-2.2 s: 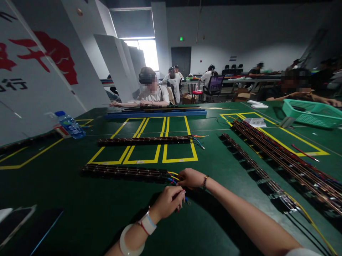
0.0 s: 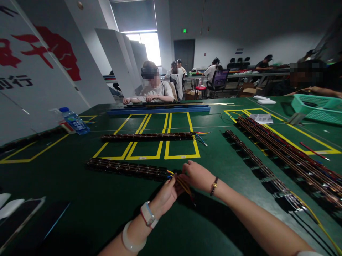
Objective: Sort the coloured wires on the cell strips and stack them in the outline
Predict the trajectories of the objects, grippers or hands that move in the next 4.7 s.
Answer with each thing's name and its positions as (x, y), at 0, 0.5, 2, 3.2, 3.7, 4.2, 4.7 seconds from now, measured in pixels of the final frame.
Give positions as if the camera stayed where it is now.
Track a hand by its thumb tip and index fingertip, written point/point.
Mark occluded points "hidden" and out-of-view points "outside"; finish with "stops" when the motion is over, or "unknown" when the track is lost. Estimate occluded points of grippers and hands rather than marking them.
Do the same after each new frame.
left hand: (178, 176)/(181, 177) (178, 174)/(184, 171) (180, 177)/(183, 176) (179, 176)/(182, 182) (178, 180)/(174, 194) unknown
right hand: (180, 176)/(184, 176) (183, 181)/(184, 185) (186, 168)/(188, 170) (186, 170)/(185, 170) (186, 170)/(185, 169) (170, 193)/(162, 175) (186, 170)/(182, 161)

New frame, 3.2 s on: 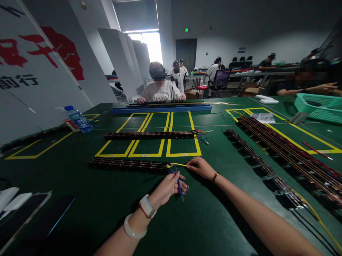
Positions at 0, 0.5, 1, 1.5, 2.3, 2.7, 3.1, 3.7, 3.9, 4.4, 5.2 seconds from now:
left hand: (181, 173)/(183, 179) (180, 177)/(176, 191) unknown
right hand: (187, 168)/(187, 167) (187, 168)/(186, 167) (172, 188)/(164, 171) (188, 168)/(184, 159) (183, 173)/(184, 173) (180, 181)/(179, 179) (185, 183)/(190, 186) (187, 168)/(190, 171) (188, 163)/(190, 164) (186, 182)/(187, 175) (145, 160)/(149, 160)

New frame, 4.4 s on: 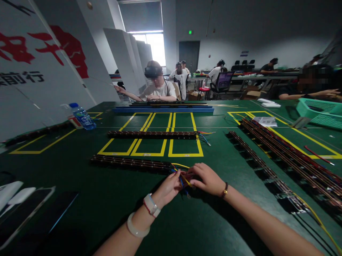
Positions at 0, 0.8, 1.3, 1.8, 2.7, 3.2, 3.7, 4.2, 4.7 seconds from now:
left hand: (182, 171)/(186, 173) (183, 173)/(185, 171) (184, 175)/(186, 174) (182, 178)/(178, 188) unknown
right hand: (188, 182)/(189, 175) (148, 158)/(151, 159) (180, 152)/(178, 155) (188, 169)/(187, 168) outside/(158, 246) (162, 234)/(161, 237) (167, 184)/(161, 171) (189, 172)/(186, 162) (182, 176)/(184, 176)

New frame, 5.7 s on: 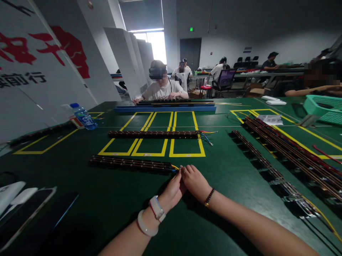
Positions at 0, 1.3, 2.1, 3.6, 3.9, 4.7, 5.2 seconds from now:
left hand: (183, 171)/(186, 169) (183, 169)/(186, 174) (184, 170)/(186, 176) (184, 171)/(187, 174) (184, 172)/(187, 174) (180, 180)/(176, 184) (170, 164)/(170, 177)
right hand: (184, 176)/(181, 172) (197, 164)/(200, 167) (185, 186)/(195, 179) (187, 158)/(187, 158) (191, 168)/(190, 168) stops

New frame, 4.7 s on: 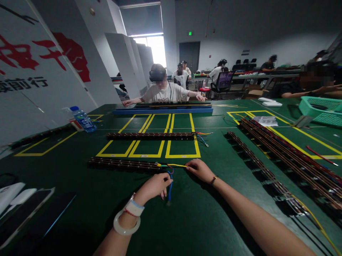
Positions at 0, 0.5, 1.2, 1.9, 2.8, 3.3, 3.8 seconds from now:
left hand: (174, 180)/(171, 185) (165, 165)/(165, 177) (177, 172)/(173, 178) (179, 169)/(182, 169) (179, 170)/(182, 174) stops
right hand: (187, 168)/(185, 168) (186, 167)/(186, 169) (177, 184)/(181, 177) (185, 177)/(183, 176) (189, 190)/(189, 189) (194, 160)/(196, 162) (192, 196)/(186, 180)

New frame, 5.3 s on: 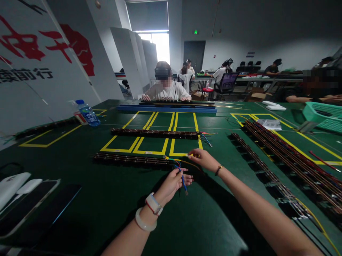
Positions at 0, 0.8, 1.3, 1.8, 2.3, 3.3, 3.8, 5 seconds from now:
black cell strip with coloured wires: (135, 160) (136, 160) (136, 160) (136, 159) (138, 161) (138, 145) (139, 138) (135, 140)
left hand: (185, 171)/(187, 171) (179, 178)/(176, 182) (175, 169)/(171, 177) (160, 160)/(159, 154) (160, 160)/(157, 155) (160, 158)/(156, 148) (161, 159)/(157, 149) (164, 160)/(160, 151)
right hand: (189, 157)/(189, 157) (193, 165)/(194, 166) (193, 165)/(194, 167) (176, 155)/(164, 162) (178, 174)/(175, 161) (161, 148)/(166, 144) (168, 140)/(170, 134) (286, 167)/(300, 169)

